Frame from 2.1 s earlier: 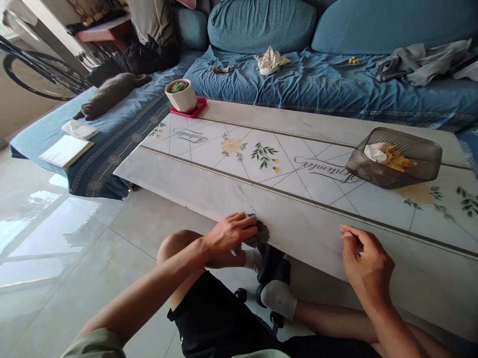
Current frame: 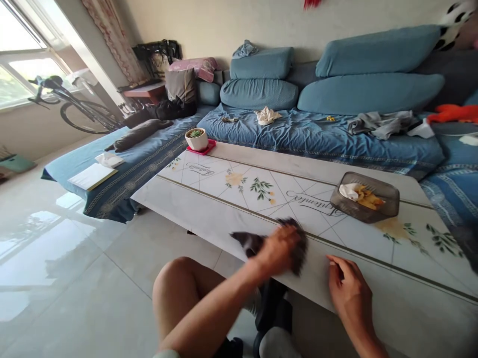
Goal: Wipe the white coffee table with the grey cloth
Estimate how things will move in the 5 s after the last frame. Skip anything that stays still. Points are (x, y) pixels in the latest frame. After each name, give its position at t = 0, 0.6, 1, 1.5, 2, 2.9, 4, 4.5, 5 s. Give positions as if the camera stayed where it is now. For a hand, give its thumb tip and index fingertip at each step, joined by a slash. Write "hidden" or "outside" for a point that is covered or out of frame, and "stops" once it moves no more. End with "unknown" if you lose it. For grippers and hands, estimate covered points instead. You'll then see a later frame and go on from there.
grey cloth: (275, 245) (247, 197) (223, 206) (276, 250) (290, 210) (279, 198) (270, 216) (269, 220) (270, 226)
left hand: (288, 256)/(298, 238) (264, 197)/(260, 186) (236, 208)/(239, 194) (294, 279)/(307, 250) (307, 227)/(309, 210) (293, 204)/(294, 190) (290, 222)/(291, 205) (286, 226)/(289, 209) (281, 232)/(290, 215)

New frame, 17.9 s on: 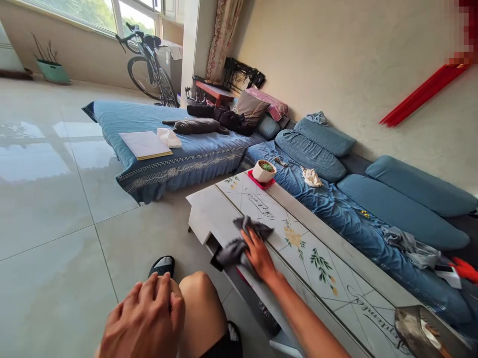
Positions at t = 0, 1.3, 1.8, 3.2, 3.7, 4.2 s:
grey cloth: (243, 242) (283, 300) (265, 277) (266, 281) (234, 238) (257, 270)
left hand: (167, 311)/(175, 285) (166, 306)/(172, 286) (177, 302)/(177, 281) (168, 307)/(168, 282) (171, 297)/(170, 281) (159, 303)/(161, 286)
right hand: (246, 248)/(241, 231) (284, 313)/(273, 288) (266, 295)/(256, 269) (269, 295)/(258, 269) (233, 250)/(227, 231) (255, 277)/(248, 255)

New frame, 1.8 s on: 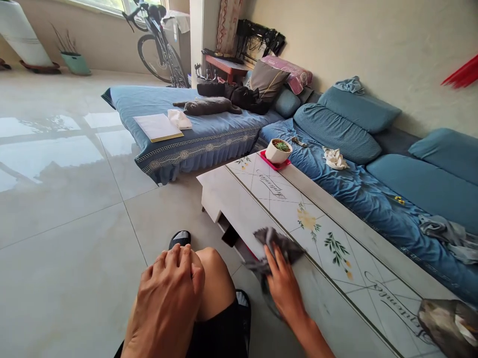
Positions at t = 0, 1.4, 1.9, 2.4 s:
grey cloth: (273, 255) (275, 258) (243, 218) (266, 248)
left hand: (187, 267)/(188, 250) (179, 270)/(180, 250) (182, 262)/(182, 250) (171, 266)/(174, 253)
right hand: (275, 271)/(265, 247) (277, 271)/(266, 247) (242, 228)/(237, 211) (263, 254)/(257, 234)

